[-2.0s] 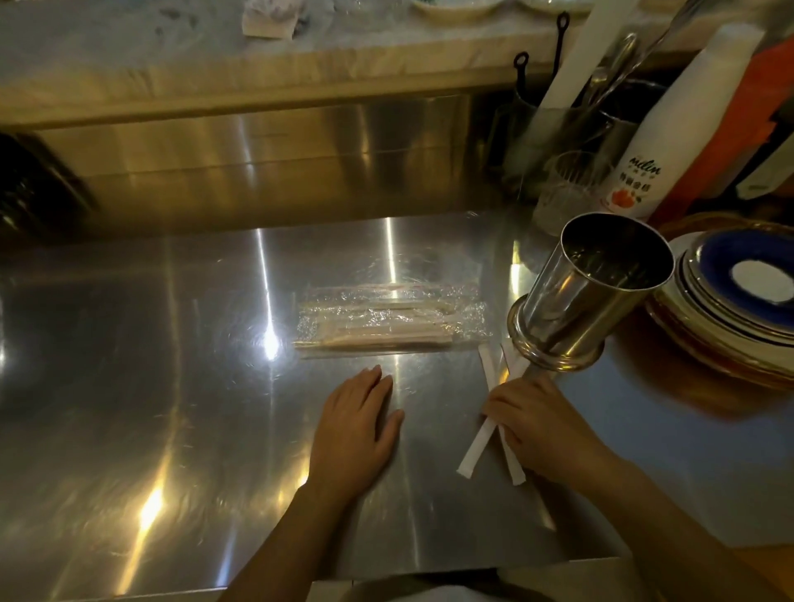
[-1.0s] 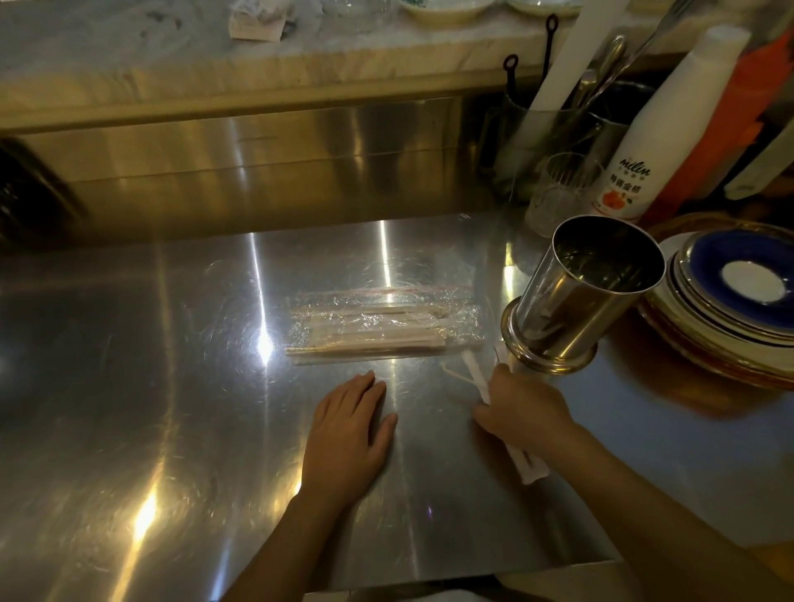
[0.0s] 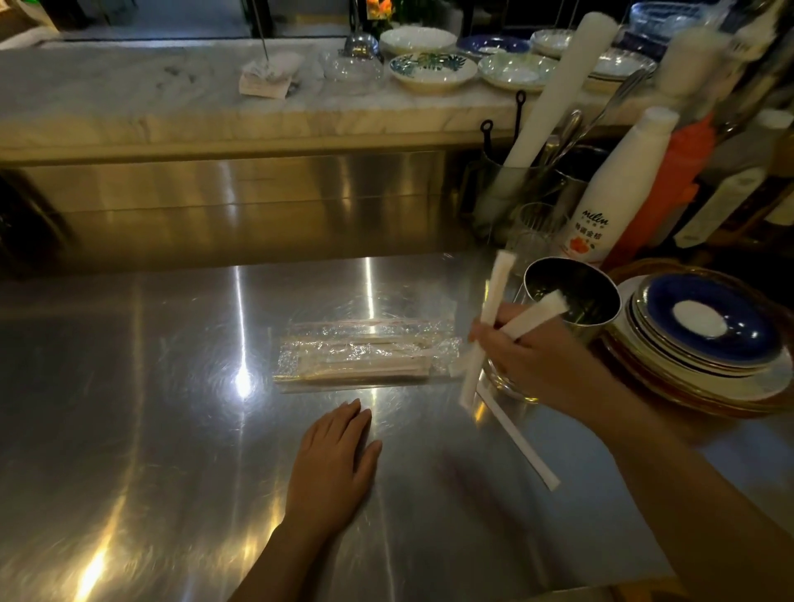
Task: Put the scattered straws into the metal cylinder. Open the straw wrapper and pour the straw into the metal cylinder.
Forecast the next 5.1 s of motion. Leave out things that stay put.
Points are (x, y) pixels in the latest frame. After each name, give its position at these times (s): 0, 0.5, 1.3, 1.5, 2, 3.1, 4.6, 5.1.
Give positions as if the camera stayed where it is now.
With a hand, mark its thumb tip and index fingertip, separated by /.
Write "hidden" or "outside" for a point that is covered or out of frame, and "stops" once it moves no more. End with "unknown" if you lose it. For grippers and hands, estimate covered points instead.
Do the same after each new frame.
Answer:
pair of paper-wrapped straws: (499, 328) (587, 264) hidden hidden hidden hidden hidden hidden
single paper-wrapped straw: (516, 436) (516, 436) (516, 436) (515, 439) (512, 454) hidden hidden hidden
clear plastic straw bag: (367, 354) (367, 354) (367, 354) (367, 354) (367, 354) (367, 354) (362, 363) (359, 387)
bundle of paper-wrapped straws: (357, 366) (357, 366) (357, 366) (357, 366) (357, 366) (357, 366) (356, 379) (343, 408)
left hand: (378, 440)/(368, 411) (378, 440)/(368, 411) (377, 442)/(369, 414) (376, 442)/(368, 414) (377, 439)/(369, 411) (377, 442)/(370, 411) (360, 395)/(360, 371) (373, 433)/(364, 388)
right hand: (470, 323)/(473, 350) (564, 262)/(575, 260) (469, 338)/(466, 333) (474, 391)/(475, 383) (465, 419)/(466, 415) (541, 305)/(535, 304) (370, 368)/(371, 348) (373, 369)/(389, 342)

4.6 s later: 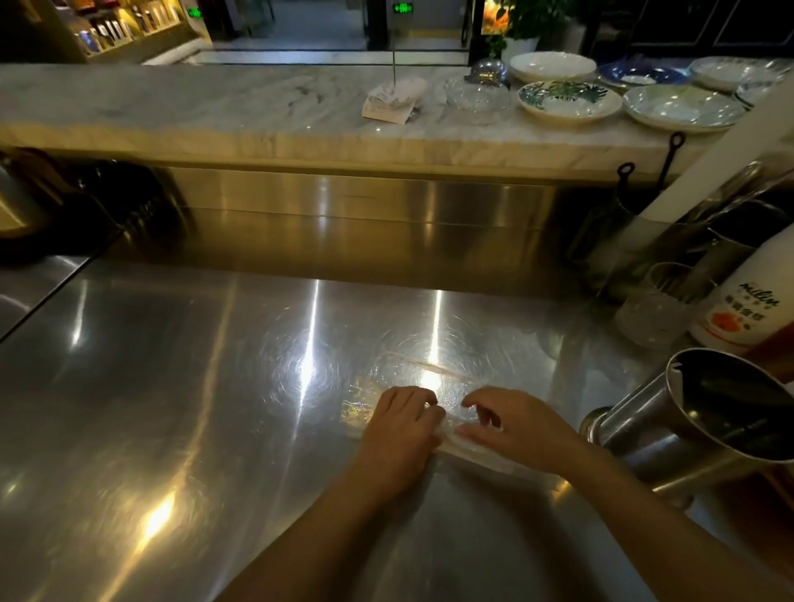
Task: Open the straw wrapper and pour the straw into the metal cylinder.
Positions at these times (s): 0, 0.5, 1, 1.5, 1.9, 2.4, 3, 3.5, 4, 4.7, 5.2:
clear plastic straw bag: (444, 416) (437, 441) (435, 426) (440, 415) (441, 411) (447, 398) (455, 395) (458, 391) (464, 404) (471, 390) (454, 364)
bundle of paper-wrapped straws: (437, 434) (421, 468) (440, 467) (439, 458) (448, 485) (448, 488) (449, 503) (449, 496) (445, 520) (453, 511) (452, 501)
left hand: (436, 449)/(440, 423) (448, 503)/(444, 447) (443, 463)/(446, 437) (456, 459)/(451, 440) (461, 485)/(449, 475) (464, 511)/(449, 478) (464, 527)/(456, 498) (474, 540)/(465, 486) (530, 297)/(574, 215) (473, 257)/(470, 257) (603, 238)/(644, 26)
right hand: (453, 425)/(455, 400) (451, 420)/(472, 392) (466, 391)/(468, 392) (458, 408)/(466, 405) (468, 372)/(475, 369) (477, 347)/(483, 341) (501, 306)/(507, 299) (500, 306)/(506, 298) (496, 292)/(495, 267) (596, 319)/(634, 191) (560, 286)/(565, 274)

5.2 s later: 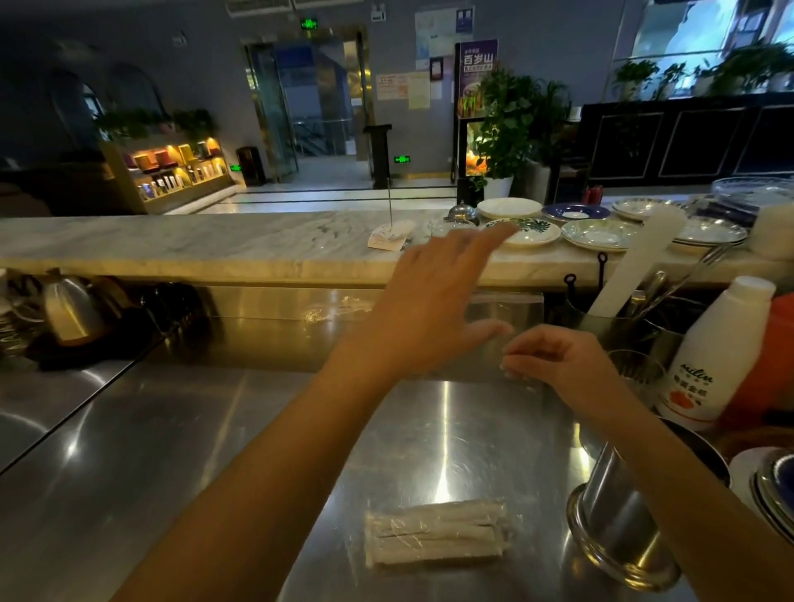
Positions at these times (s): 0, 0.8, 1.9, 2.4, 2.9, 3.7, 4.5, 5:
clear plastic straw bag: (434, 422) (410, 406) (418, 366) (412, 424) (417, 445) (433, 441) (448, 450) (435, 449)
bundle of paper-wrapped straws: (435, 534) (445, 517) (486, 432) (546, 465) (536, 460) (535, 453) (498, 486) (461, 498)
left hand: (512, 325)/(507, 219) (495, 251)/(496, 236) (472, 278)/(468, 281) (409, 339)/(407, 337) (373, 365)/(378, 365) (414, 386)/(413, 356) (435, 409)/(431, 394) (420, 381)/(417, 384)
right hand: (505, 360)/(503, 351) (514, 396)/(508, 394) (544, 391)/(542, 388) (553, 375)/(552, 373) (553, 395)/(549, 381) (558, 384)/(554, 366) (541, 389)/(538, 376) (548, 393)/(545, 381)

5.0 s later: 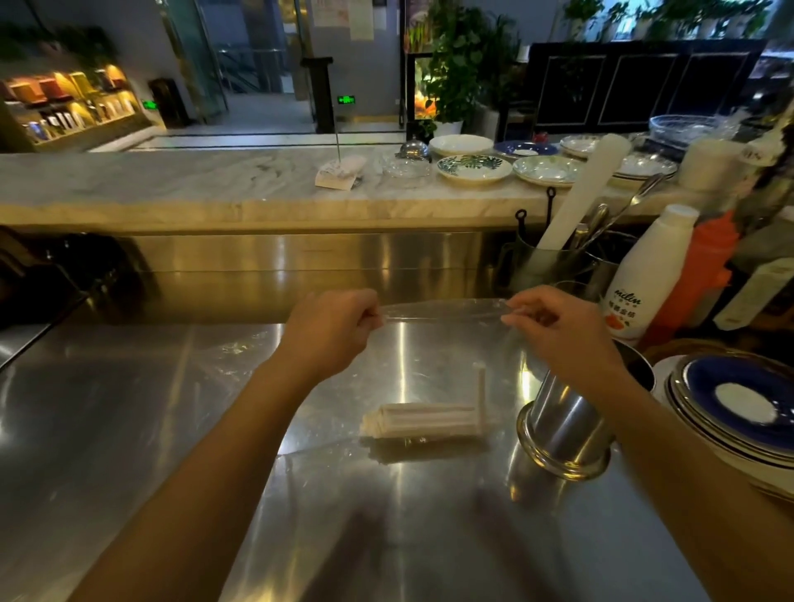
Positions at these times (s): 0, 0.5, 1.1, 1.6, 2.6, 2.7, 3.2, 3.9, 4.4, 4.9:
clear plastic straw bag: (397, 379) (399, 383) (399, 367) (406, 357) (532, 147) (548, 144) (702, 184) outside outside outside
bundle of paper-wrapped straws: (424, 421) (429, 426) (421, 405) (428, 398) (522, 260) (537, 261) (713, 320) outside outside outside
left hand: (380, 315)/(377, 319) (382, 337)/(378, 336) (400, 311)/(392, 303) (420, 295)/(417, 301) outside/(585, 12) outside outside outside outside outside/(774, 136)
right hand: (503, 317)/(501, 306) (491, 318)/(488, 308) (487, 326)/(495, 333) (495, 313)/(498, 319) (593, 307)/(605, 286) (626, 304)/(626, 292) outside outside outside outside

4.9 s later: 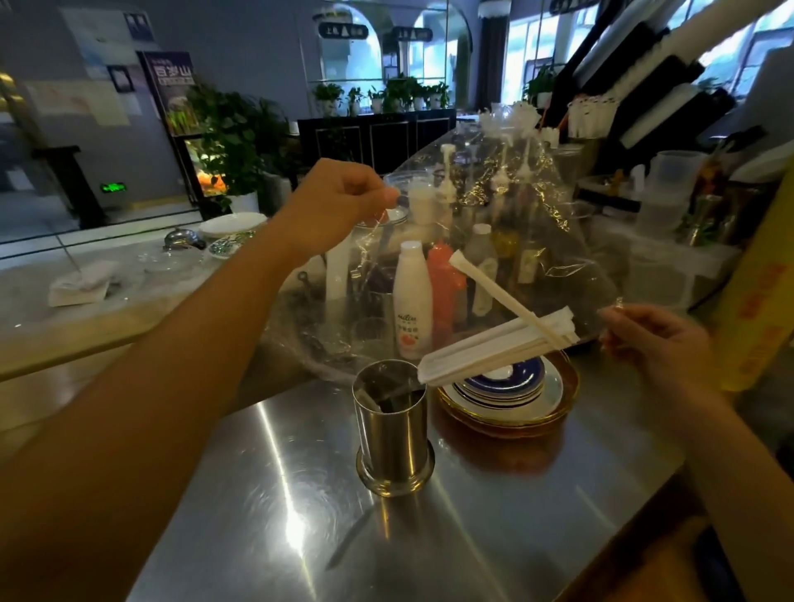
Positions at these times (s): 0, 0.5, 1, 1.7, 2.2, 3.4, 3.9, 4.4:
clear plastic straw bag: (447, 261) (448, 274) (428, 260) (389, 266) (391, 272) (354, 298) (326, 275) (330, 292)
bundle of paper-wrapped straws: (496, 346) (490, 360) (480, 345) (442, 349) (439, 353) (405, 364) (392, 385) (394, 392)
left hand: (395, 189)/(395, 203) (402, 198)/(401, 212) (364, 191)/(368, 205) (302, 228)/(310, 241) (296, 237)/(302, 251) (268, 332)/(272, 330) (247, 312)/(251, 310) (261, 329)/(262, 319)
right hand: (606, 313)/(604, 310) (607, 326)/(606, 324) (592, 281)/(592, 279) (536, 246)/(531, 245) (516, 284)/(512, 284) (445, 272)/(441, 277) (430, 242)/(424, 242) (424, 292)/(420, 293)

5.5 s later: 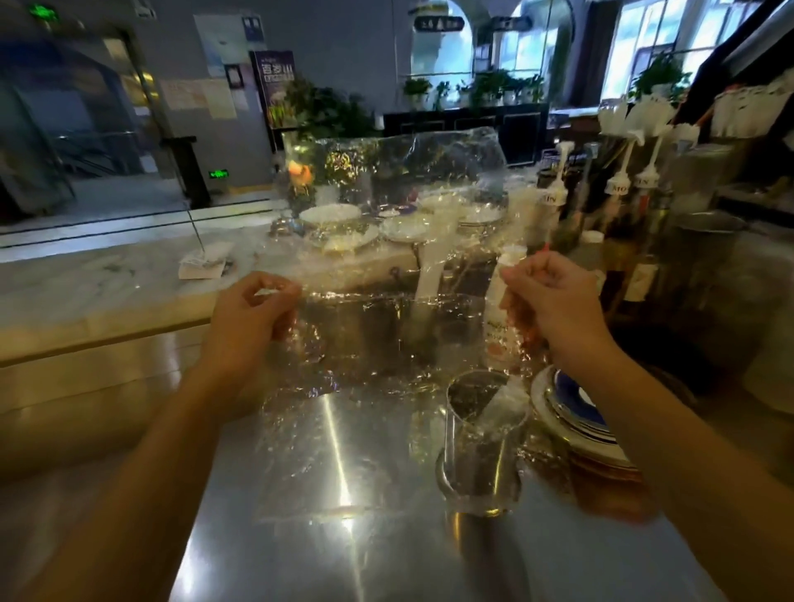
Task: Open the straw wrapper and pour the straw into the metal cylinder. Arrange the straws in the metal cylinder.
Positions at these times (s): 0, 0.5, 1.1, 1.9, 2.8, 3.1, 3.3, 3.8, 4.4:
clear plastic straw bag: (391, 323) (338, 502) (338, 580) (318, 510) stops
bundle of paper-wrapped straws: (500, 407) (500, 407) (500, 407) (495, 411) (501, 405) (481, 401) (472, 403) (465, 391) (463, 401)
left hand: (298, 286)/(299, 290) (243, 468)/(241, 477) (236, 546)/(219, 550) (476, 392)/(472, 379) (501, 409)/(500, 390) (481, 385)/(480, 375) (468, 381)/(464, 370) (467, 387)/(461, 366) (447, 383)/(439, 360)
right hand: (503, 264)/(511, 274) (402, 431)/(399, 430) (400, 500)/(404, 490) (487, 387)/(481, 373) (505, 398)/(498, 392) (472, 383)/(469, 379) (454, 384)/(453, 378) (457, 387)/(455, 370) (456, 366)/(453, 350)

